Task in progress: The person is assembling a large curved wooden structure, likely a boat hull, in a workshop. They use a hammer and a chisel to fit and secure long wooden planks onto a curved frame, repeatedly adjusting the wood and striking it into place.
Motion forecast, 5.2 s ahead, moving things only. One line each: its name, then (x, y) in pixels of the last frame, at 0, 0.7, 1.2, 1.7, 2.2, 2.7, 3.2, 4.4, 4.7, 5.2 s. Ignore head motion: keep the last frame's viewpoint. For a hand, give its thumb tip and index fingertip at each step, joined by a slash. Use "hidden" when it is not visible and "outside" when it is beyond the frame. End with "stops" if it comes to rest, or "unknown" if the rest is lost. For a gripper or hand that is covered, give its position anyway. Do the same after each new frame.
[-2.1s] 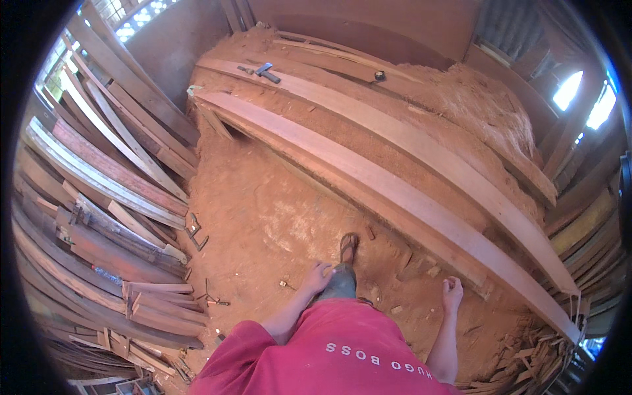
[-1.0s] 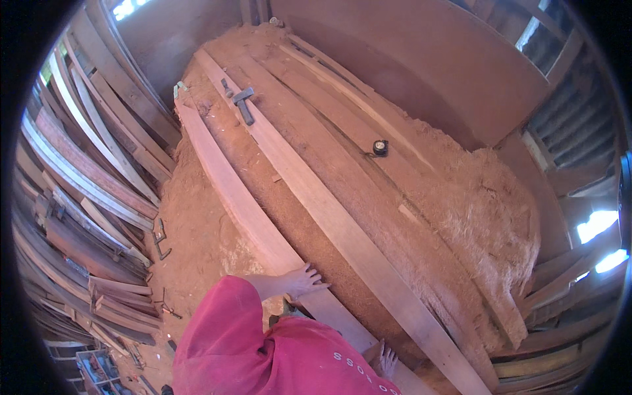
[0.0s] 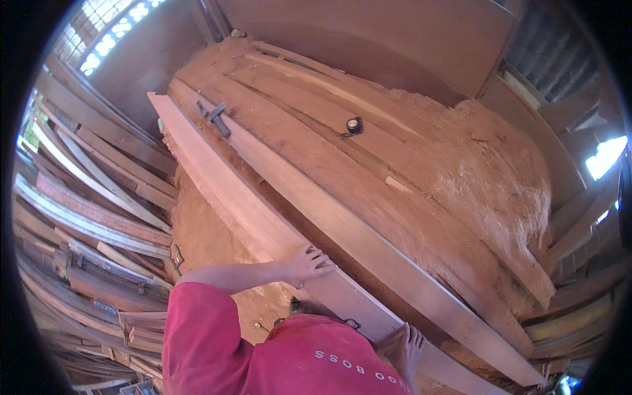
long smooth wooden plank: (316, 272) (299, 224) (323, 238) (358, 278) (377, 299) (392, 318) (358, 286) (321, 243) (313, 232) (324, 200)
left hand: (301, 286)/(335, 267) (275, 228)/(311, 209) (282, 217)/(311, 201) (287, 215)/(307, 197) (337, 272)/(335, 272) (329, 271)/(330, 274) (332, 290)/(321, 261) (305, 254)/(348, 239) (292, 233)/(335, 218) (288, 187)/(328, 168)
right hand: (392, 348)/(409, 326) (368, 313)/(388, 288) (364, 303)/(383, 282) (367, 293)/(374, 277) (360, 291)/(376, 274) (406, 364)/(433, 348) (416, 362)/(432, 350) (411, 371)/(434, 347) (401, 364)/(426, 337) (430, 337)/(454, 297)

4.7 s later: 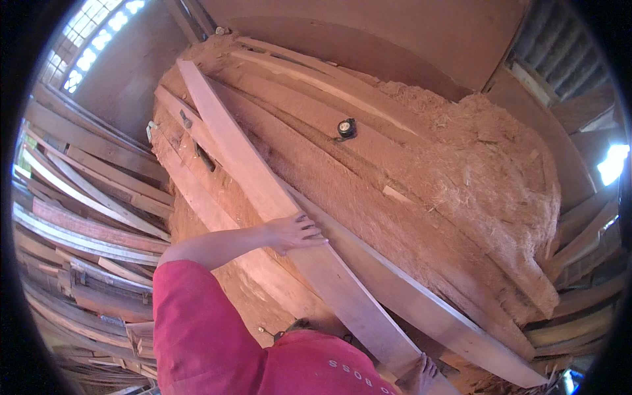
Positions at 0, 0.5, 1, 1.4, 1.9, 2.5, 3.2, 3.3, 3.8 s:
long smooth wooden plank: (308, 247) (318, 215) (333, 172) (415, 242) (415, 242) (415, 242) (356, 195) (358, 186) (419, 114)
long wooden plank with a rough edge: (360, 257) (360, 257) (360, 257) (360, 257) (388, 286) (374, 286) (327, 253) (326, 257) (334, 257)
left hand: (284, 255)/(328, 240) (275, 207)/(318, 184) (287, 159)/(316, 135) (299, 179)/(297, 154) (343, 269)/(358, 236) (331, 275)/(345, 249) (335, 279)/(348, 247) stops
right hand: (401, 379)/(426, 353) (428, 359)/(455, 320) (441, 268)/(456, 223) (452, 283)/(469, 258) (414, 322)/(439, 309) (399, 319)/(424, 306) (431, 236)/(447, 225) (438, 230)/(453, 220) (434, 265)/(448, 257)

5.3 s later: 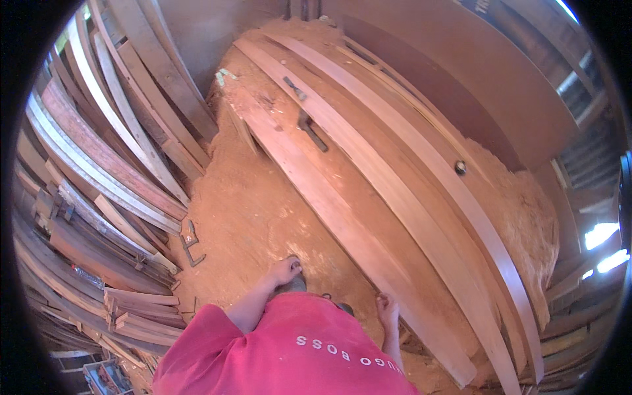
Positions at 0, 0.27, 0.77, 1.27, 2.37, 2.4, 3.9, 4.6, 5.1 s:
small wood scrap: hidden (267, 98) (267, 98) (267, 98) (275, 95) (276, 94) outside hidden hidden
left hand: (298, 270)/(295, 261) (226, 247)/(223, 245) (220, 273)/(221, 274) (190, 210)/(190, 214) (223, 130)/(224, 128) (229, 125)/(230, 123) (257, 132)/(265, 132) (262, 206)/(269, 207) outside
right hand: (379, 298)/(382, 295) (353, 219)/(357, 214) (274, 134)/(282, 125) (266, 109)/(276, 98) (270, 100)/(280, 89) (269, 100)/(281, 89) outside (181, 257)/(182, 263) (231, 324)/(233, 333)

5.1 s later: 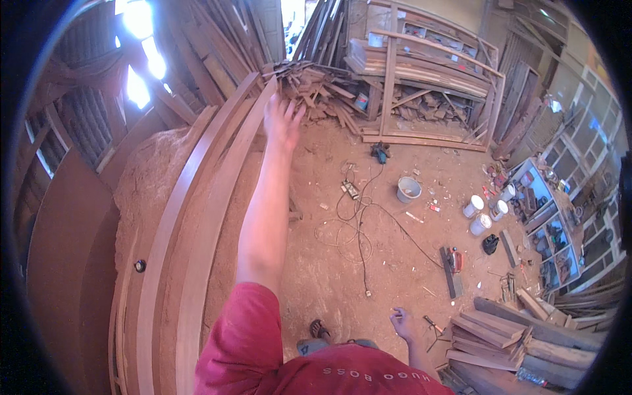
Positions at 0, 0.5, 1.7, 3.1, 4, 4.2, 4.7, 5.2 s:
heavy square-headed hammer: outside outside outside outside outside outside (169, 363) (169, 346)
left hand: (276, 106)/(280, 102) (268, 363)/(270, 365) outside (180, 391)/(186, 394) outside outside (164, 346)/(166, 358) (173, 323)/(166, 330)
right hand: (392, 320)/(396, 312) (390, 317)/(393, 318) (295, 244)/(295, 241) (249, 242)/(250, 239) (259, 251)/(259, 248) (263, 252)/(262, 249) (241, 256)/(239, 254) (247, 263)/(245, 261)

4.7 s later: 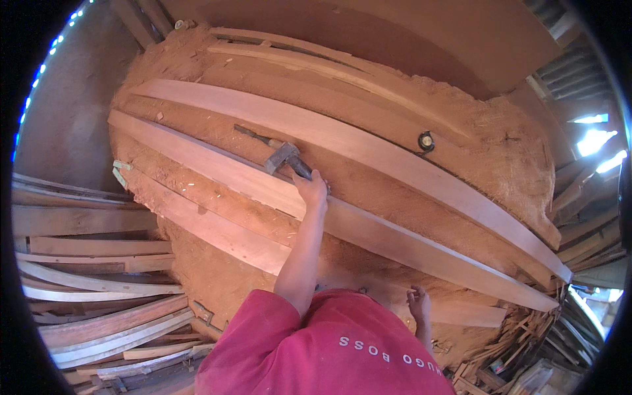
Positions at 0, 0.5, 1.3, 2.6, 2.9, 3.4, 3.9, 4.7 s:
long wooden plank with a rough edge: (336, 217) (336, 217) (388, 246) (321, 234) (375, 269) (414, 295) (414, 323) (371, 386)
heavy square-headed hammer: (291, 162) (317, 169) stops
left hand: (316, 172)/(298, 167) (350, 197)/(340, 178) (360, 249)/(371, 226) (270, 230)/(280, 227) (279, 204)/(293, 199) (336, 176)/(345, 181) (391, 226)/(394, 230) (350, 335)/(360, 327)
right hand: (408, 293)/(412, 288) (399, 303)/(402, 297) (431, 288)/(445, 278) (443, 292)/(449, 271) (435, 294)/(440, 274) (438, 314)/(442, 292) (440, 343)/(446, 333) outside

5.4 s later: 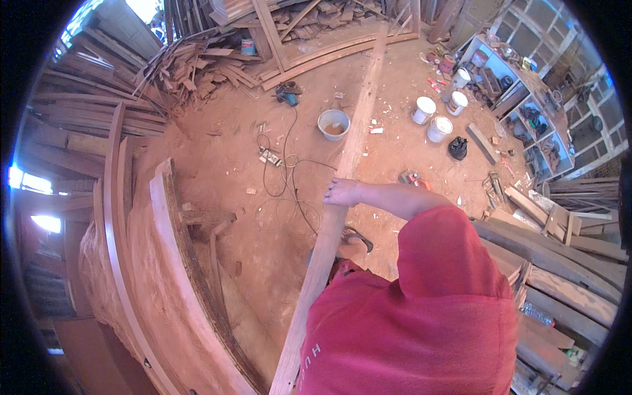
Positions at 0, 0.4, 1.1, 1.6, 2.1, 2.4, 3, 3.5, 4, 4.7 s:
long wooden plank with a rough edge: (326, 242) (354, 232) (369, 233) (368, 223) (350, 176) (341, 150) (340, 115) (320, 94) (361, 95) (370, 121)
left hand: (249, 355)/(253, 335) (289, 344)/(287, 322) (295, 311)/(291, 290) (292, 280)/(292, 256) (300, 199)/(303, 183) (303, 160)/(308, 147) (294, 115)/(305, 106) (276, 95)/(290, 93) (266, 94)/(275, 94) (266, 107)/(273, 112)
right hand: (345, 202)/(329, 202) (393, 171)/(378, 165) (439, 171)/(426, 160) (457, 174)/(447, 161) (461, 152)/(451, 138) (462, 145)/(454, 130) (455, 132)/(448, 119) (440, 113)/(433, 101) (418, 102)/(415, 98) (399, 123)/(397, 119)

